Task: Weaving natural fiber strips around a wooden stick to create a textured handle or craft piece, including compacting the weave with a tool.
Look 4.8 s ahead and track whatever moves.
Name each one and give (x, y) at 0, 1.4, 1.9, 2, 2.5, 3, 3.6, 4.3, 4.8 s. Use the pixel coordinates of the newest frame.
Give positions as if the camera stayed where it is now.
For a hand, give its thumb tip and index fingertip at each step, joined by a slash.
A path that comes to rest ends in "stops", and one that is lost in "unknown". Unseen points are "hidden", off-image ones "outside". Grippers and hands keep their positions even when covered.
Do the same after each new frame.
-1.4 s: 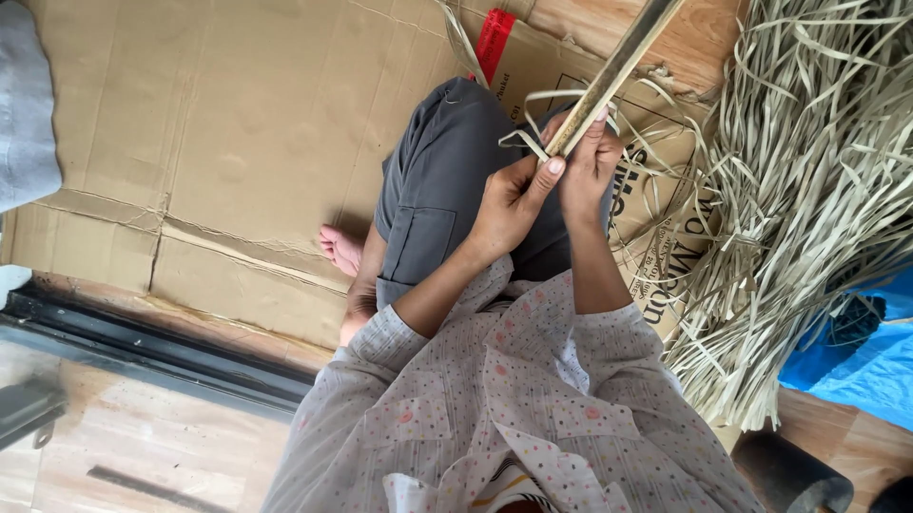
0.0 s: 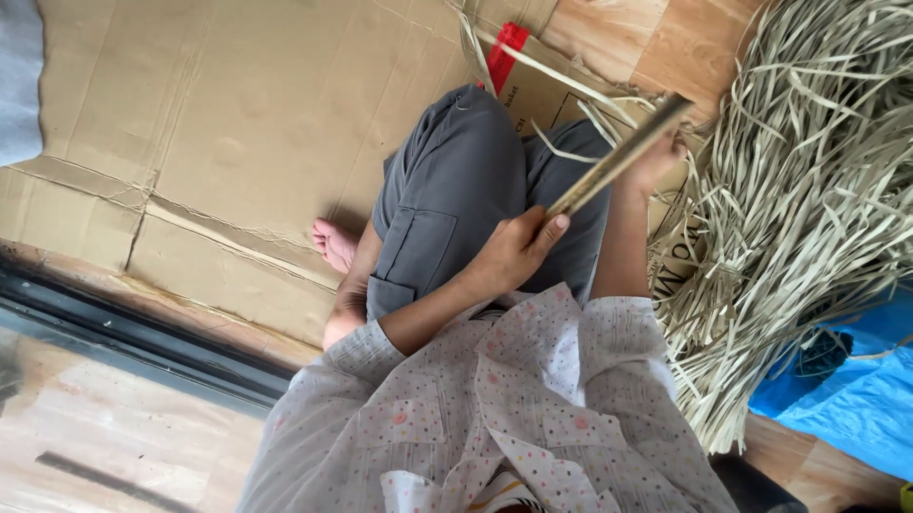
flat bamboo stick: (602, 171) (618, 150) (624, 174) (479, 137) (387, 134) (485, 166) (440, 129) (305, 73) outside
few long pale fiber strips: (592, 97) (523, 173) (601, 130) (591, 115) (612, 143) (643, 190) (543, 132) (460, 80) (468, 29)
left hand: (567, 220)/(547, 248) (566, 206)/(547, 230) (536, 257)/(535, 267) (484, 221)/(485, 239) (381, 158)/(397, 190) (480, 202)/(465, 239) (473, 155)/(456, 165) (326, 143)/(315, 135) (186, 32)/(42, 19)
right hand: (686, 131)/(668, 148) (598, 114)/(572, 148) (653, 88)/(620, 117) (661, 79)/(632, 100) (659, 269)/(653, 271) (610, 259)/(615, 282) (501, 221)/(514, 191) (511, 119)/(511, 117) (579, 42)/(578, 52)

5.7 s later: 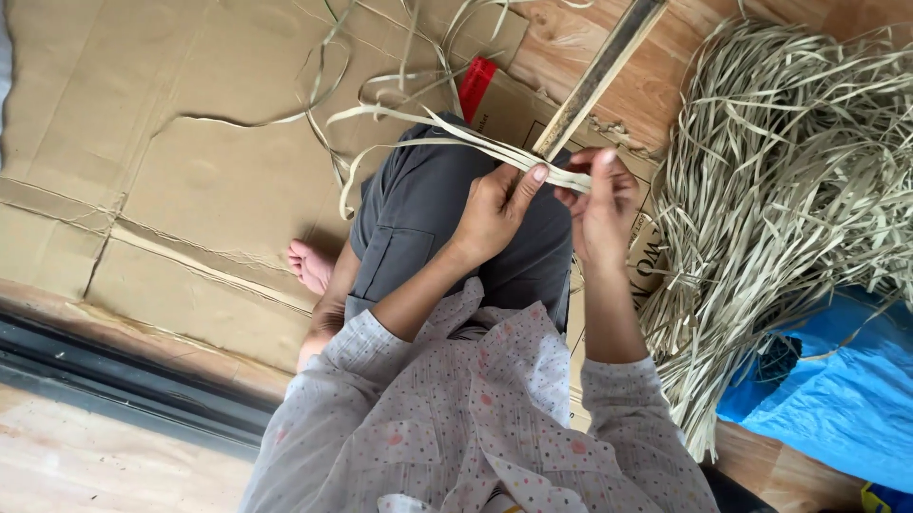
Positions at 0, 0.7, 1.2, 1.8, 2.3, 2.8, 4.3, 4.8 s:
flat bamboo stick: (573, 111) (577, 135) (571, 141) (552, 154) (548, 128) (564, 134) (577, 138) (560, 150)
few long pale fiber strips: (492, 147) (489, 164) (481, 156) (497, 164) (474, 150) (482, 152) (498, 147) (512, 174)
left hand: (542, 170)/(528, 200) (550, 180)/(535, 218) (542, 188)/(527, 224) (556, 206)/(533, 210) (543, 161)/(540, 195) (538, 179)/(524, 216) (556, 170)/(547, 219) (535, 173)/(529, 224)
right hand: (609, 152)/(574, 163) (586, 128)/(564, 170) (611, 114)/(580, 150) (612, 125)/(595, 170) (555, 156)/(543, 154) (563, 141)/(551, 149) (610, 161)/(589, 180) (686, 173)/(661, 193)

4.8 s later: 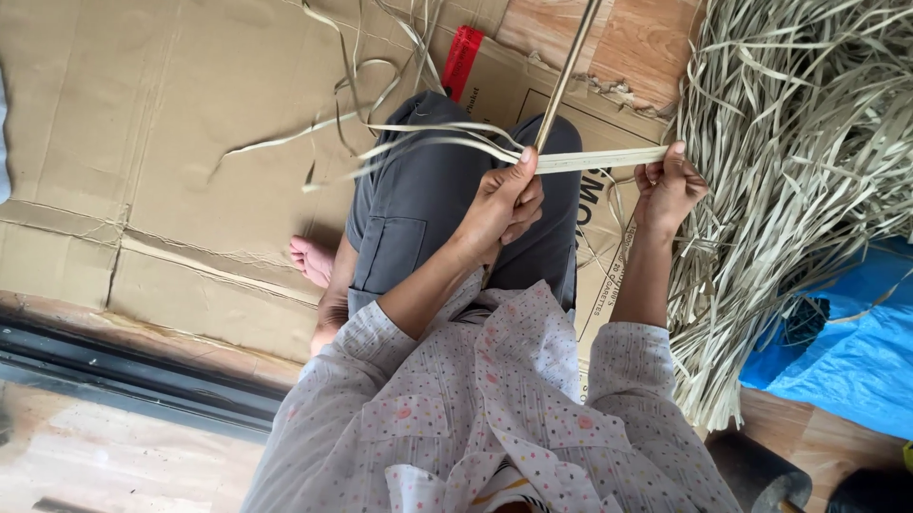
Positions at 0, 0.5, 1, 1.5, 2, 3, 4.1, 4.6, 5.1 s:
flat bamboo stick: (548, 125) (522, 125) (482, 116) (524, 88) (533, 88) (505, 107) (383, 97) (234, 64) (545, 50)
few long pale fiber strips: (506, 154) (533, 161) (544, 152) (483, 119) (484, 114) (532, 134) (551, 35) (555, 52) (478, 88)
left hand: (523, 151)/(520, 205) (499, 148)/(498, 203) (459, 132)/(465, 187) (512, 131)/(518, 179) (527, 139)/(527, 177) (487, 120)/(490, 180) (325, 82)/(396, 117) (255, 177)/(247, 153) (539, 88)/(539, 153)
right hand: (688, 143)/(662, 165) (716, 143)/(690, 161) (806, 163)/(786, 189) (561, 143)/(552, 114) (543, 147)/(537, 135) (652, 130)/(648, 140) (759, 90)/(762, 91) outside (563, 78)/(552, 102)

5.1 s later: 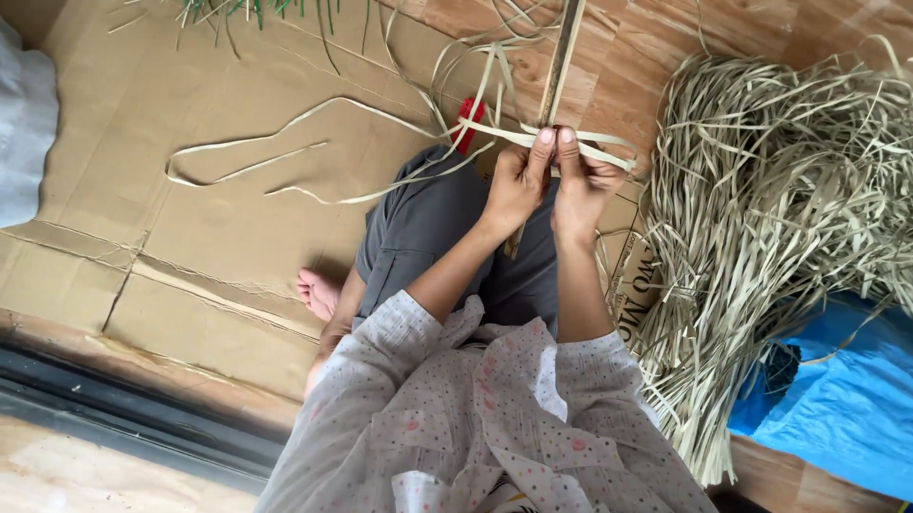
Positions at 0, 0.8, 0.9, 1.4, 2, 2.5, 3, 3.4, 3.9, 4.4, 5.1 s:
flat bamboo stick: (551, 103) (536, 125) (532, 127) (505, 118) (425, 108) (558, 259) (605, 152) (578, 151) (542, 142) (566, 148) (515, 143)
few long pale fiber strips: (492, 131) (507, 141) (499, 140) (553, 153) (625, 174) (524, 161) (517, 175) (523, 156) (564, 163) (577, 188) (570, 177)
left hand: (546, 132)/(544, 188) (523, 138)/(523, 189) (518, 137)/(518, 187) (487, 131)/(497, 178) (402, 103)/(415, 153) (560, 248)/(550, 270) (586, 181)/(576, 228) (562, 162)/(559, 213) (528, 152)/(524, 203) (547, 166)/(539, 214) (500, 149)/(495, 195)
right hand: (565, 125)/(556, 145) (642, 138)/(639, 156) (660, 140)/(659, 163) (726, 166)/(725, 183) (875, 217)/(857, 224) (708, 161)/(697, 171) (620, 177)/(605, 196) (645, 165)/(637, 178) (691, 178)/(676, 195) (715, 189)/(703, 207) (735, 198)/(729, 208)

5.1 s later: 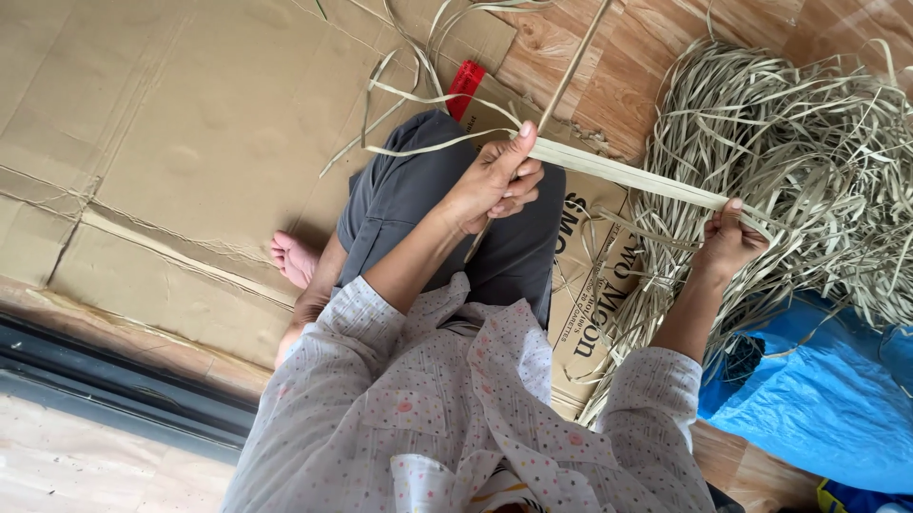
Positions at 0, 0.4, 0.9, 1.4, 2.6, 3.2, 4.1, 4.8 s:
flat bamboo stick: (544, 123) (506, 114) (519, 125) (550, 150) (556, 165) (311, 135) (423, 125) (5, 81)
few long pale fiber strips: (585, 162) (594, 167) (602, 173) (597, 183) (597, 189) (605, 190) (545, 104) (319, 106)
left hand: (528, 127)/(515, 176) (492, 116)/(482, 168) (510, 141)/(505, 187) (547, 178)/(534, 209) (536, 196)/(521, 235) (285, 135)/(303, 183) (422, 160)/(422, 179) (18, 30)/(28, 52)
right hand: (740, 197)/(732, 207) (757, 208)/(746, 217) (555, 223)/(532, 177) (551, 176)/(539, 176) (628, 175)/(616, 188) (679, 194)/(666, 201) (432, 147)/(434, 140) (785, 203)/(773, 192)

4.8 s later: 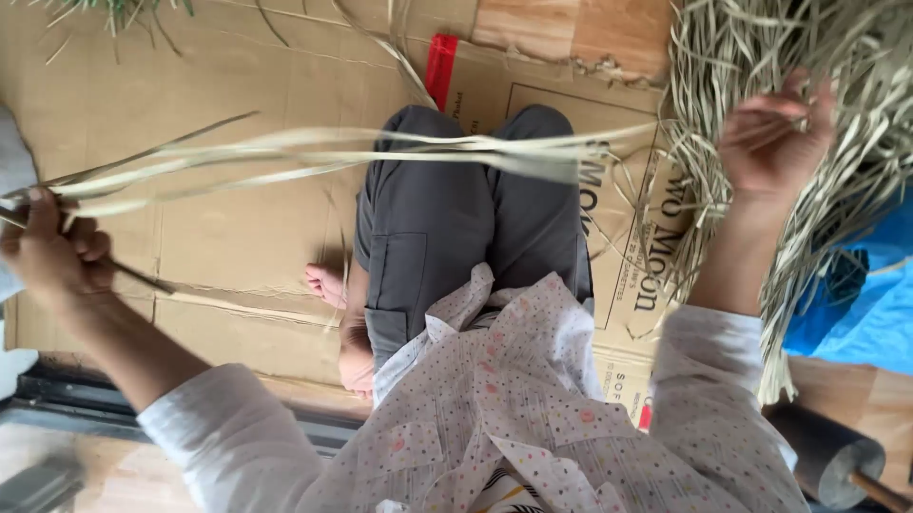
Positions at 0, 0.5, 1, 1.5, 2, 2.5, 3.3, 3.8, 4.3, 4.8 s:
flat bamboo stick: (50, 235) (140, 220) (243, 203) (360, 184) (415, 216) (401, 113) (373, 188) (358, 181) (378, 180) (393, 170)
few long pale fiber strips: (300, 154) (286, 146) outside outside (435, 31) (455, 24) outside outside outside (414, 39)
small bunch of pale fiber strips: (399, 50) (399, 50) (399, 50) (399, 50) (406, 42) (431, 36) outside outside outside (406, 47)
left hand: (44, 192)/(56, 206) (226, 140)/(209, 124) outside (373, 255)/(363, 255) (437, 265)/(438, 267) (441, 154)/(422, 168) (401, 187)/(417, 192) (392, 184)/(406, 187) (407, 181)/(418, 184) (420, 174)/(433, 180)
right hand: (834, 87)/(814, 78) (594, 180)/(593, 191) outside outside (466, 104)/(479, 92) (458, 61)/(454, 64) outside outside (383, 98)/(400, 105) (585, 210)/(583, 207)

